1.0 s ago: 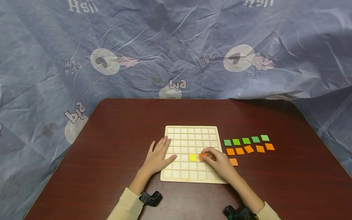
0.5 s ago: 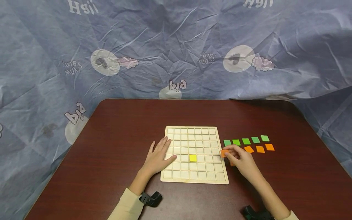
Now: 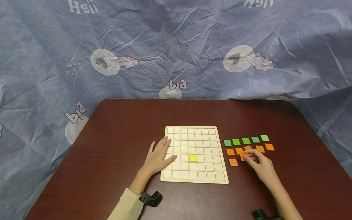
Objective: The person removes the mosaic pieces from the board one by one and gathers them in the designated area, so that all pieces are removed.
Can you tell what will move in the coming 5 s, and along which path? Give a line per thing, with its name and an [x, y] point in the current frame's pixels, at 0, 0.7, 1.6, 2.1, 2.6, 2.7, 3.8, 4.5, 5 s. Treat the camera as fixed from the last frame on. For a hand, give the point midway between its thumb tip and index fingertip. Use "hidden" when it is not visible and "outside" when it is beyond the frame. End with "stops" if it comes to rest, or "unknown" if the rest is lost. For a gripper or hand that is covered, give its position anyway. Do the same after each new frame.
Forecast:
right hand: [247, 154] [246, 158] [246, 158] [248, 157] [241, 153] [236, 152] [197, 156] stops

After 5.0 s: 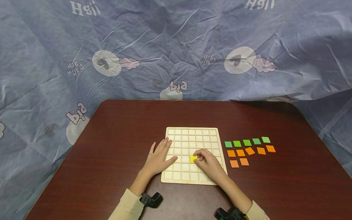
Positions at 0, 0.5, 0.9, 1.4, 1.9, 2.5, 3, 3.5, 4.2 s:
yellow square tile: [194, 159] [194, 160] [204, 158] [233, 156] [254, 158] [255, 161] stops
right hand: [197, 159] [198, 158] [208, 156] [237, 153] [259, 155] [258, 159] stops

